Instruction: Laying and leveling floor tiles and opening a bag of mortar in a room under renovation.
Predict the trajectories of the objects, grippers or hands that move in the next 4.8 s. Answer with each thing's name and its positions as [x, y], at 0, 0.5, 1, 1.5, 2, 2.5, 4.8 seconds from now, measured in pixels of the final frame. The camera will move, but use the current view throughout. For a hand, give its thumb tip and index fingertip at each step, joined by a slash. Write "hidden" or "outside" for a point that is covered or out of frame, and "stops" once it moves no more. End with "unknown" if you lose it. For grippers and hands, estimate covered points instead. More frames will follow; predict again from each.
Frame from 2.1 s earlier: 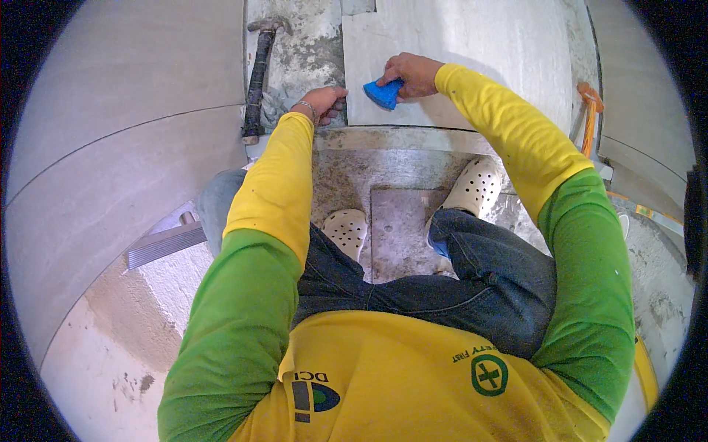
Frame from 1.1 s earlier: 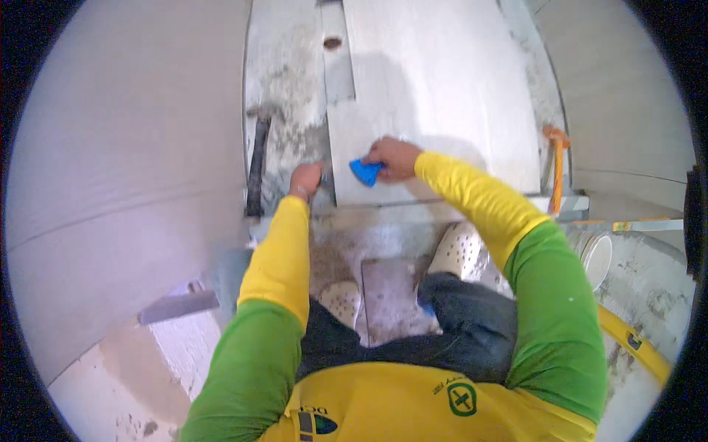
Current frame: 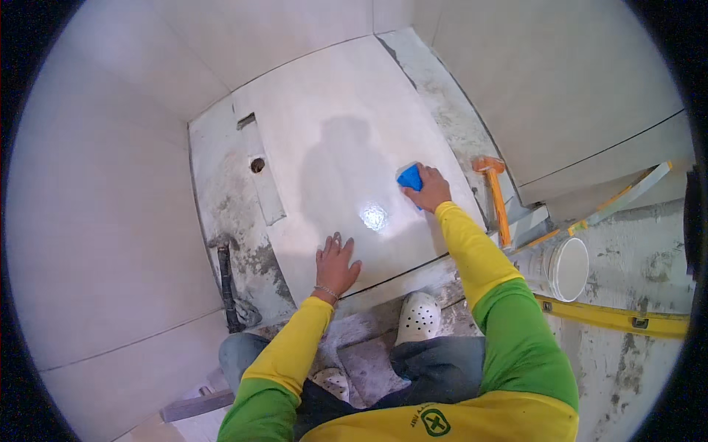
blue sponge: [410, 178] [404, 184] [408, 186] [415, 182] [470, 171] [424, 204] [410, 190]
left hand: [356, 261]/[348, 237] [263, 270]/[244, 249] [162, 274]/[145, 244] [165, 212]/[154, 189] [259, 116]/[253, 125] [263, 117]/[263, 134] [273, 96]/[264, 89]
right hand: [407, 186]/[422, 160] [402, 198]/[415, 164] [402, 197]/[412, 164] [410, 190]/[420, 167] [457, 154]/[458, 162] [414, 188]/[446, 199] [400, 176]/[435, 187]

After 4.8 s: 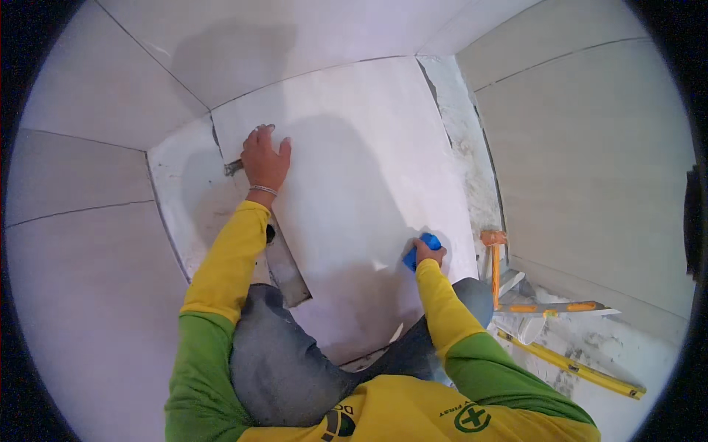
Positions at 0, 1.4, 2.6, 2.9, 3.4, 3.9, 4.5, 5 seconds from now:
blue sponge: [421, 251] [417, 259] [407, 330] [404, 349] [388, 325] [384, 318] [379, 309] [387, 266]
left hand: [284, 137]/[269, 125] [367, 82]/[351, 73] [480, 354]/[484, 348] [548, 337]/[545, 321] [560, 425]/[579, 398] [550, 411]/[574, 370] [372, 236]/[372, 214] [308, 206]/[300, 185]
right hand: [415, 239]/[443, 247] [412, 246]/[432, 250] [413, 388]/[407, 373] [415, 358]/[409, 338] [410, 336]/[406, 312] [399, 327]/[394, 302] [375, 317]/[370, 287] [379, 262]/[391, 242]

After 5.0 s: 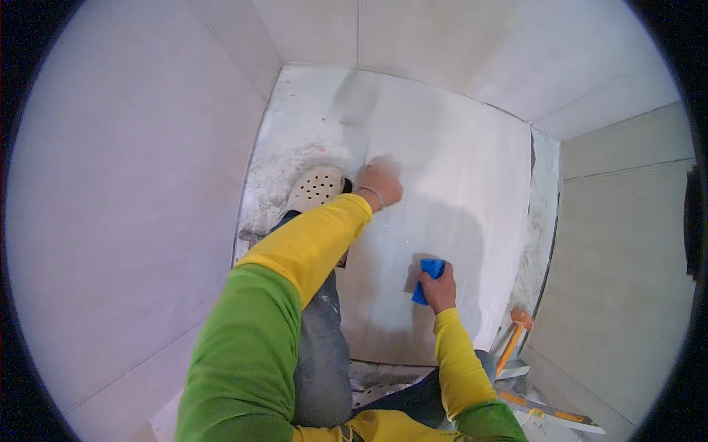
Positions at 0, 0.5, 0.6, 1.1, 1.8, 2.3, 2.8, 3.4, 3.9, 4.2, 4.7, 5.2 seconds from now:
blue sponge: [428, 280] [459, 272] [459, 272] [458, 270] [469, 261] [461, 278] [452, 259] [471, 279] [481, 419] outside outside outside
left hand: [398, 184]/[400, 166] [408, 212]/[412, 177] [409, 211]/[412, 177] [410, 206]/[415, 174] [399, 197]/[408, 164] [381, 182]/[383, 138] [171, 395]/[128, 360] [284, 298]/[273, 274] [385, 295]/[397, 250] [385, 301]/[403, 254] [386, 298]/[404, 250] [382, 291]/[398, 245]
right hand: [425, 271]/[443, 262] [454, 264]/[474, 255] [454, 264]/[474, 255] [452, 262]/[471, 254] [458, 261]/[477, 252] [454, 269]/[471, 252] [448, 254]/[467, 238] [462, 263]/[477, 250] [486, 401]/[499, 391] [472, 428]/[486, 420] outside/[501, 440] [509, 434]/[512, 436]

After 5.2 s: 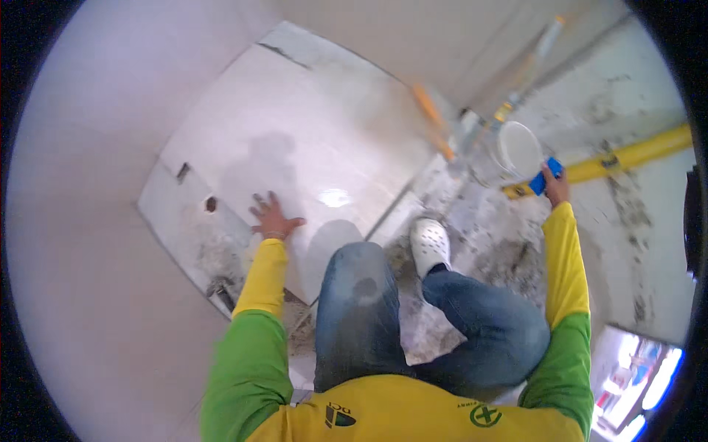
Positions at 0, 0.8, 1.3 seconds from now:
blue sponge: [545, 177] [518, 156] [518, 156]
white plastic bucket: [508, 152] [525, 155] [517, 194]
left hand: [303, 219]/[269, 188] [533, 185]/[534, 174] [481, 211]/[486, 195]
right hand: [544, 161]/[554, 161] [538, 182]/[538, 176] [530, 213]/[535, 202]

